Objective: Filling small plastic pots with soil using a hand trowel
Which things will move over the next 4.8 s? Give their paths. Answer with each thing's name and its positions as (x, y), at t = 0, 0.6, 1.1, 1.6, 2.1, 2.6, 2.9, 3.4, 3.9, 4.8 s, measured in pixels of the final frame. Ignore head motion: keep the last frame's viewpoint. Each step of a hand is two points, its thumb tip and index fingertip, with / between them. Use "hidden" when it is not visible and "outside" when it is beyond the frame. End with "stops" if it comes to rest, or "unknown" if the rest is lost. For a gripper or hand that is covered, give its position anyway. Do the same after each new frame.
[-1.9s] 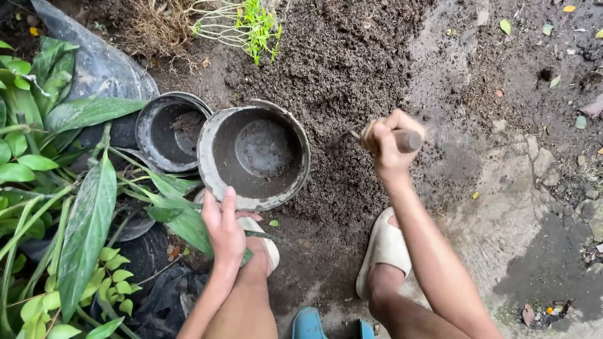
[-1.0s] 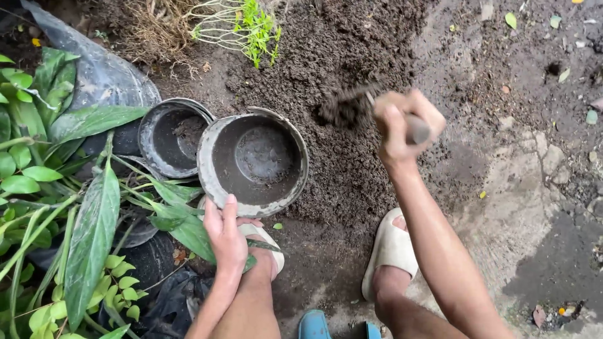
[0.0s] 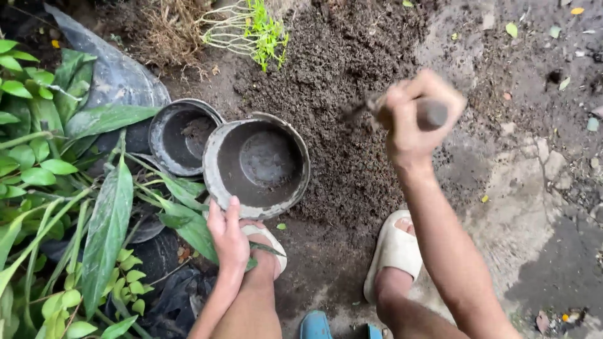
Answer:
gray plastic pot with chipped rim: (256, 167) (253, 165) (244, 162) (207, 167) (207, 167) (209, 167) (208, 168) (211, 167) (215, 167) (234, 161)
metal hand trowel with wooden handle: (379, 107) (374, 121) (361, 140) (325, 162) (300, 273) (326, 275) (328, 256) (338, 186) (367, 122) (377, 139)
left hand: (232, 203)/(219, 188) (230, 198)/(235, 193) (222, 200)/(213, 184) (199, 213)/(181, 209) (198, 214)/(180, 211) (196, 212)/(176, 207) (196, 212)/(187, 204) (200, 218)/(186, 209) (202, 211)/(213, 214) (216, 199)/(215, 187)
right hand: (396, 87)/(394, 111) (398, 114)/(401, 128) (393, 140)/(398, 157) (332, 162)/(340, 174) (295, 338)/(308, 311) outside/(326, 325) (322, 330)/(326, 306) (350, 216)/(358, 214) (415, 92)/(403, 117) (412, 125)/(404, 145)

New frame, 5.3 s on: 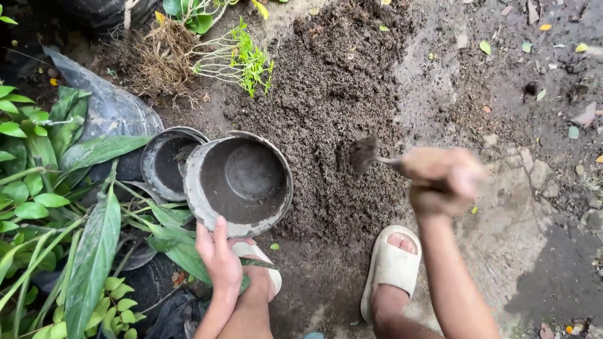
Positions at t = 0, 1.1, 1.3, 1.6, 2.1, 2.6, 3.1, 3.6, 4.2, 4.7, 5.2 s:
gray plastic pot with chipped rim: (238, 185) (254, 183) (252, 185) (256, 186) (255, 186) (252, 186) stops
metal hand trowel with wooden handle: (396, 163) (380, 163) (379, 163) (356, 163) (387, 154) (362, 164) (387, 167) (373, 168) (369, 167) (370, 140) (398, 125)
left hand: (219, 219)/(225, 217) (231, 215)/(237, 217) (227, 218)/(233, 228) (231, 217)/(237, 219) (230, 217)/(235, 210) (228, 218)/(234, 216) (227, 217)/(233, 216) (227, 217)/(232, 211) (229, 217)/(234, 225) (228, 218)/(233, 221) (225, 218)/(230, 227)
right hand: (458, 167)/(434, 192) (414, 155)/(403, 173) (410, 155)/(402, 170) (372, 147)/(358, 162) (422, 136)/(412, 153) (374, 145)/(366, 164) (469, 190)/(419, 187) (422, 177)/(411, 193) (393, 155)/(387, 176) (416, 126)/(396, 148) (476, 117)/(433, 128)

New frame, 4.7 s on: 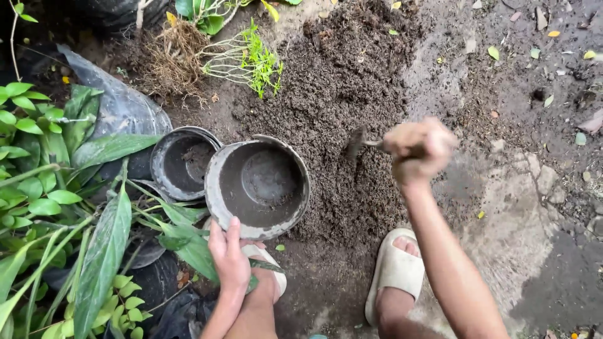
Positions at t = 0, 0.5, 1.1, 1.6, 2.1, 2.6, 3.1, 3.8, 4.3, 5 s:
gray plastic pot with chipped rim: (257, 187) (256, 187) (255, 186) (241, 184) (238, 184) (235, 188) (234, 189) (236, 188) (240, 186) (248, 184)
metal hand trowel with wooden handle: (380, 145) (410, 131) (355, 151) (344, 180) (319, 305) (318, 279) (318, 235) (405, 132) (377, 155) (385, 146)
left hand: (235, 220)/(239, 223) (232, 220)/(237, 229) (231, 219)/(237, 223) (221, 220)/(226, 211) (219, 222)/(223, 220) (214, 226)/(211, 211) (214, 228)/(221, 222) (216, 226)/(222, 226) (221, 221)/(222, 209) (227, 219)/(229, 207)
right hand: (427, 132)/(406, 154) (489, 125)/(445, 135) (372, 135)/(364, 145) (345, 180)/(349, 196) outside outside/(323, 329) (321, 300)/(336, 280) (522, 100)/(471, 118) (422, 130)/(407, 147) (424, 122)/(413, 140)

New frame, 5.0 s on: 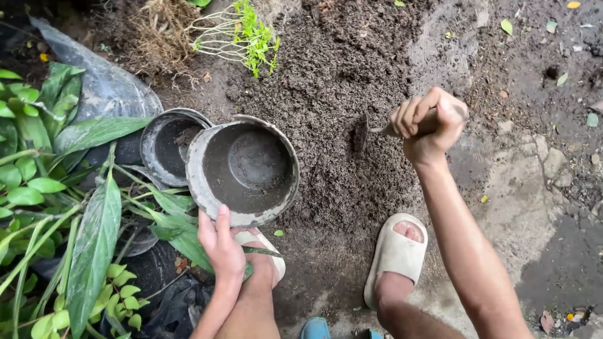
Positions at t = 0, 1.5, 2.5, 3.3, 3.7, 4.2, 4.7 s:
metal hand trowel with wooden handle: (388, 130) (382, 130) (351, 196) (389, 134) (404, 133) (400, 154) (377, 160)
left hand: (222, 207)/(224, 195) (225, 207)/(231, 213) (221, 208)/(227, 200) (220, 208)/(219, 190) (223, 205)/(227, 197) (225, 205)/(228, 195) (227, 203)/(231, 202)
right hand: (431, 103)/(418, 124) (410, 112)/(398, 127) (337, 287)/(359, 269) (438, 115)/(419, 132) (529, 134)/(478, 153) (504, 174)/(460, 185) (416, 158)/(407, 173)

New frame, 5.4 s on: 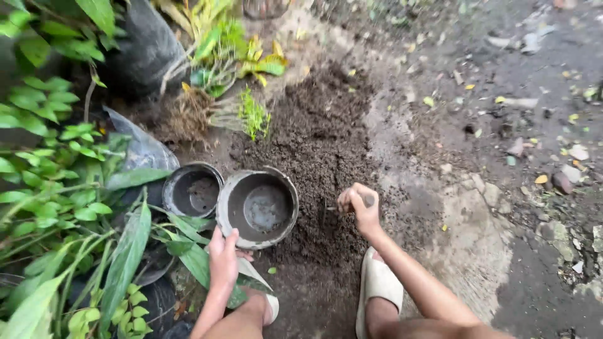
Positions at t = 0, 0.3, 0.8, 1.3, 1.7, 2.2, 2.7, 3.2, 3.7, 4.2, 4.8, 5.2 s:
gray plastic pot with chipped rim: (257, 208) (266, 202) (257, 204) (288, 181) (302, 264) (287, 259) (285, 256) (268, 255) (269, 257) (282, 253) (303, 256) (316, 264)
metal hand trowel with wooden handle: (340, 208) (339, 220) (392, 238) (402, 219) (396, 252) (378, 254) (376, 255) (364, 244) (361, 217) (369, 228) (378, 213) (344, 190)
left hand: (234, 231)/(236, 223) (234, 220)/(231, 204) (214, 222)/(218, 198) (249, 227)/(246, 207) (305, 307)/(302, 301) (294, 297)/(287, 288) (294, 291)/(286, 285) (286, 288)/(280, 283) (288, 288)/(285, 287) (296, 285)/(286, 283) (315, 287)/(309, 286) (329, 300)/(326, 297)
right hand: (350, 191)/(345, 205) (340, 223)/(339, 215) (411, 243)/(401, 221) (420, 209)/(420, 193) (424, 264)/(413, 264) (367, 265)/(377, 261) (373, 263)/(374, 269) (353, 262)/(359, 258) (361, 247)/(368, 223) (364, 237)/(366, 232) (372, 236)/(381, 215) (360, 208)/(354, 193)

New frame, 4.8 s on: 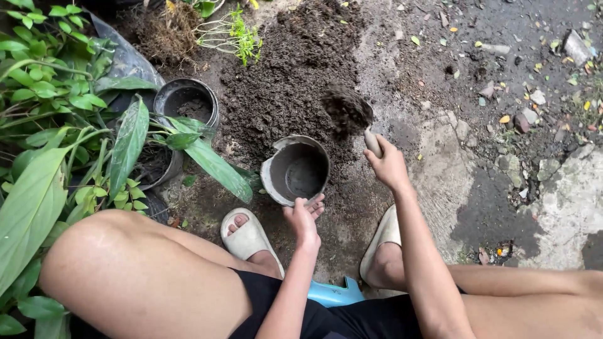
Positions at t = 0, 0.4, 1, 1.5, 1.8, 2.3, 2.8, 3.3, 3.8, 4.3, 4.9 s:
gray plastic pot with chipped rim: (296, 170) (307, 177) (303, 213) (311, 215) stops
metal hand trowel with wooden handle: (367, 132) (336, 115) (326, 123) (337, 147) (345, 148) (374, 143) (353, 158) (371, 139) (335, 128) (332, 129) (312, 131)
left hand: (306, 197)/(299, 199) (319, 205)/(315, 207) (312, 243)/(306, 237) (308, 236)/(278, 245) (316, 220)/(281, 211) (328, 210)/(290, 194) (314, 204)/(283, 193) (315, 208)/(285, 195) stops
right hand: (360, 152)/(369, 135) (350, 132)/(344, 119) (347, 127)/(348, 134) (342, 169)/(341, 152) (346, 171)/(348, 155) (375, 157)/(379, 156) (346, 165)/(353, 167) (364, 161)/(375, 154) (339, 146)/(336, 135) (344, 136)/(349, 137) (327, 140)/(326, 148)

